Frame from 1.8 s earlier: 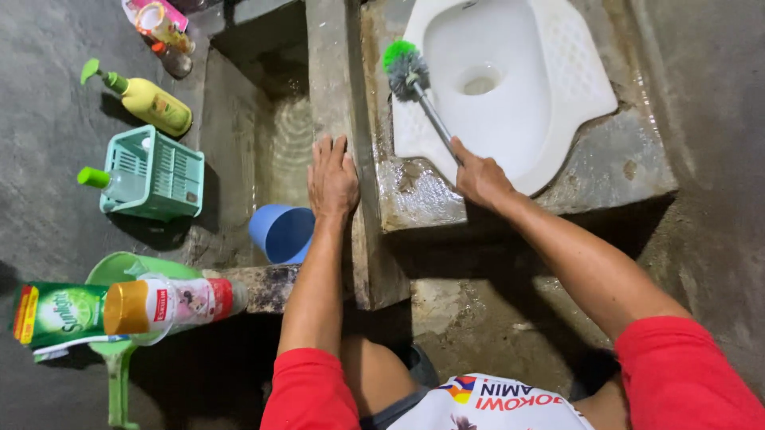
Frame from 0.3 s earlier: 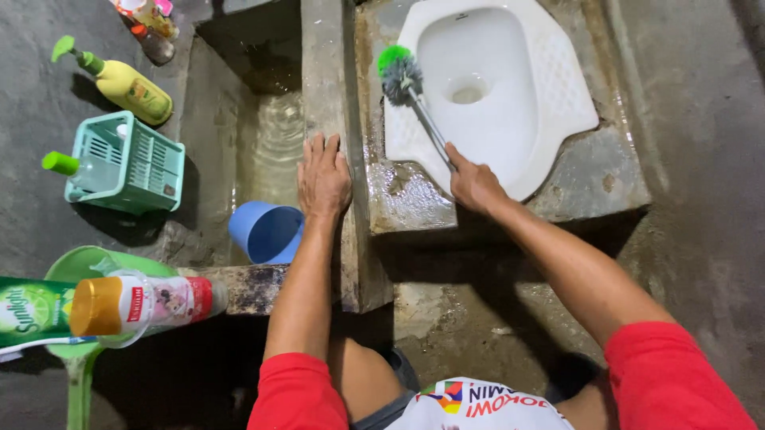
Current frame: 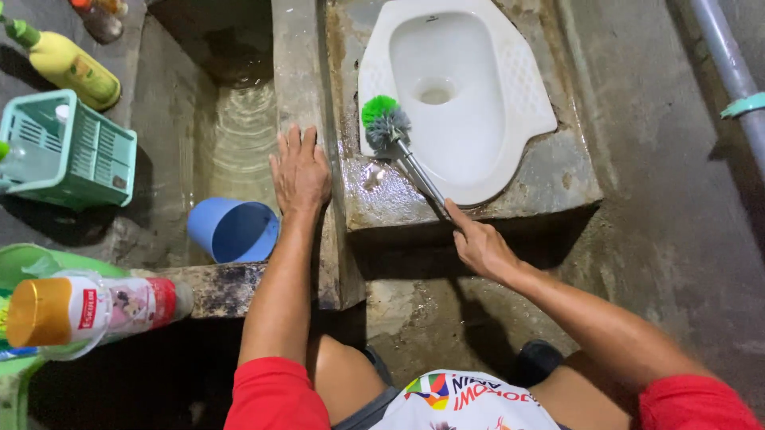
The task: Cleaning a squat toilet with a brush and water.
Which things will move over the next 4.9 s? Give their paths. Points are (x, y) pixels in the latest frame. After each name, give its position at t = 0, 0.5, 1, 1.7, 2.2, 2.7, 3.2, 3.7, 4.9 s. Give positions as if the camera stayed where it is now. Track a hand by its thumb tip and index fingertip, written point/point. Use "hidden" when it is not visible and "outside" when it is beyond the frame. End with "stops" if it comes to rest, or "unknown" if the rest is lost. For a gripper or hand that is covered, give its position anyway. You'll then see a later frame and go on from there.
toilet brush with green and grey bristles: (406, 155) (390, 134) (386, 116) (383, 133) (385, 164) (359, 117) (363, 140) (356, 155) (360, 129)
right hand: (457, 234)/(449, 196) (438, 212)/(431, 176) (421, 188)/(418, 155) (428, 210)/(423, 176) (434, 249)/(427, 210) (405, 194)/(397, 159) (416, 216)/(405, 183) (404, 220)/(394, 181) (404, 202)/(394, 167)

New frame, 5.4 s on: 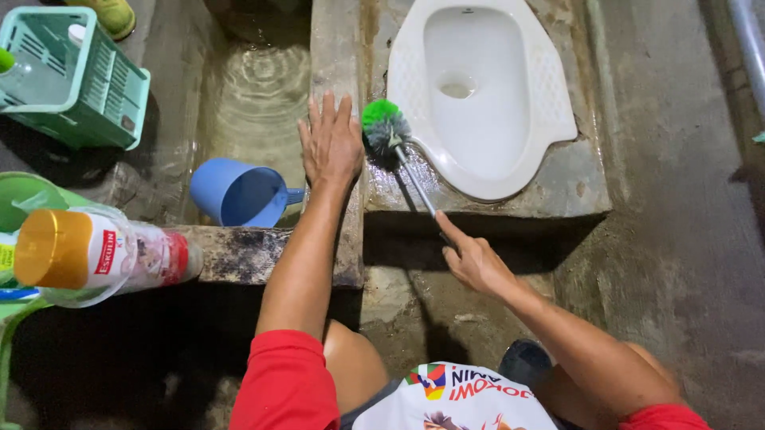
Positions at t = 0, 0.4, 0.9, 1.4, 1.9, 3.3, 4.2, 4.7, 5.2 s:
toilet brush with green and grey bristles: (403, 159) (396, 124) (402, 138) (400, 151) (394, 88) (395, 91) (413, 105) (413, 96) (418, 135)
right hand: (450, 252)/(443, 210) (431, 206)/(427, 171) (439, 223)/(434, 185) (439, 241)/(436, 199) (423, 170)/(420, 133) (423, 173)/(420, 135) (440, 190)/(441, 154) (437, 178)/(438, 143) (452, 229)/(450, 188)

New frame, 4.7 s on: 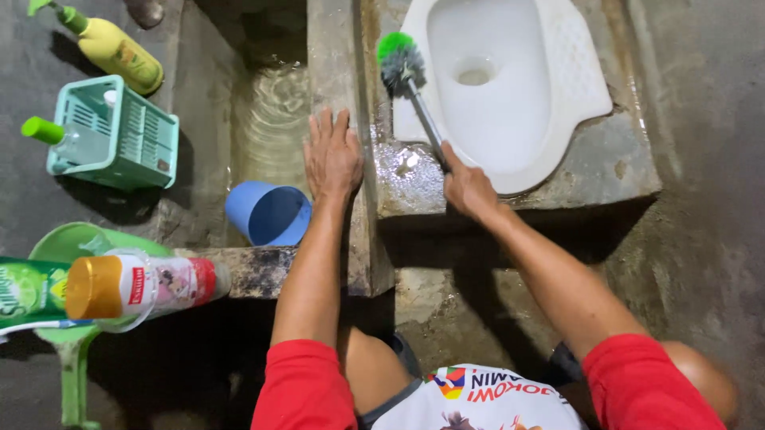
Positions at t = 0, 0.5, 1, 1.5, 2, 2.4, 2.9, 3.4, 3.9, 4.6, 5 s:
toilet brush with green and grey bristles: (416, 97) (425, 136) (427, 112) (427, 91) (438, 126) (441, 98) (437, 96) (446, 130) (445, 103) (431, 97) (433, 155)
right hand: (451, 178)/(449, 140) (471, 229)/(464, 186) (470, 195)/(465, 155) (462, 172)/(458, 134) (493, 208)/(483, 167) (486, 179)/(479, 140) (476, 173)/(468, 136) (506, 215)/(493, 172) (485, 184)/(480, 148) (472, 177)/(469, 140) (495, 248)/(489, 202)

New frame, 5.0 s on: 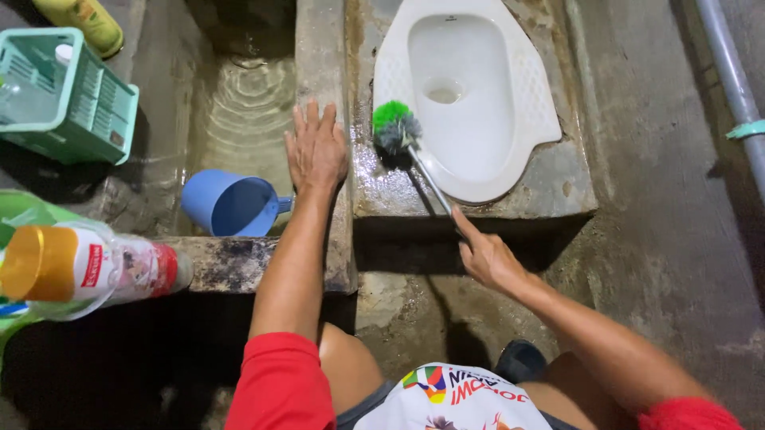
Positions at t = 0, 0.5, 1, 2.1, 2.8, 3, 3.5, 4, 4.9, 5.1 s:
toilet brush with green and grey bristles: (414, 156) (404, 155) (381, 127) (390, 174) (392, 163) (395, 196) (387, 147) (385, 149) (384, 118) (389, 149)
right hand: (466, 248)/(461, 206) (448, 254)/(447, 209) (421, 209)/(415, 170) (441, 263)/(434, 222) (445, 245)/(436, 208) (458, 286)/(445, 243) (433, 224)/(428, 188) (428, 227)/(420, 189) (423, 193)/(417, 160) (434, 227)/(425, 188)

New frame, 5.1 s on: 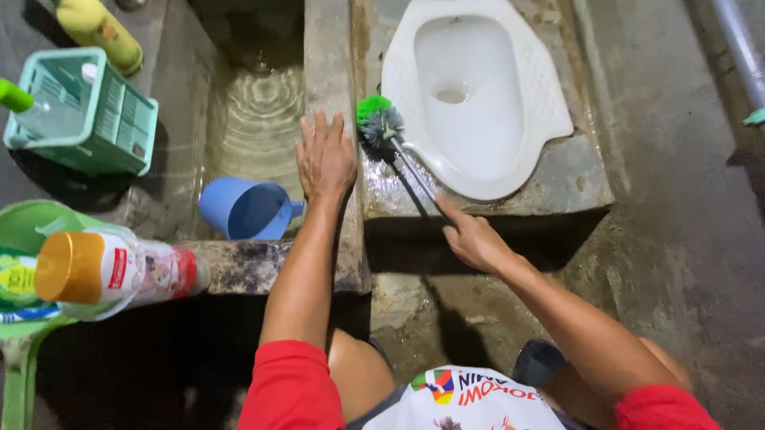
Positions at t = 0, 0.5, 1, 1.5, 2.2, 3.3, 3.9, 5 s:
toilet brush with green and grey bristles: (399, 150) (390, 108) (393, 140) (385, 111) (388, 121) (388, 127) (396, 139) (396, 139)
blue plastic water dipper: (246, 209) (246, 209) (246, 209) (246, 209) (234, 212) (212, 129) (241, 159) (241, 126)
left hand: (346, 136)/(338, 113) (346, 137)/(338, 113) (346, 138)/(338, 115) (336, 136)/(330, 112) (259, 199)/(242, 182) (170, 111)/(160, 107) (205, 127)/(204, 111) (204, 182)/(199, 176)
right hand: (446, 226)/(436, 188) (428, 182)/(422, 146) (433, 220)/(427, 185) (402, 200)/(407, 164) (374, 188)/(371, 168) (350, 164)/(352, 137) (359, 145)/(340, 90) (294, 133)/(291, 118)

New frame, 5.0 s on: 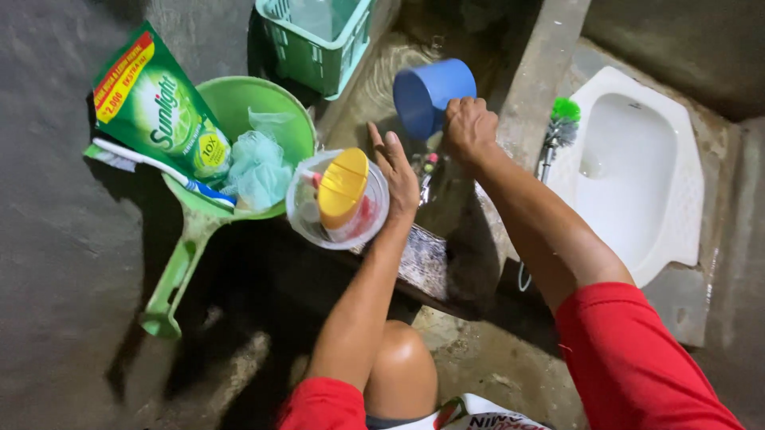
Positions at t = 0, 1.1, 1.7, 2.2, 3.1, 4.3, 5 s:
blue plastic water dipper: (434, 98) (685, 75) outside (735, 164) (722, 142) (732, 155) (753, 211)
left hand: (392, 135)/(372, 122) (440, 141)/(418, 123) (540, 154)/(533, 125) (531, 151)/(530, 123) (532, 154)/(531, 124) (526, 152)/(528, 123) (533, 153)/(533, 123)
right hand: (454, 124)/(458, 109) (622, 117)/(615, 140) (703, 233)/(694, 243) (662, 190)/(661, 202) (666, 153)/(672, 165) (713, 163)/(700, 166) (764, 228)/(739, 231)

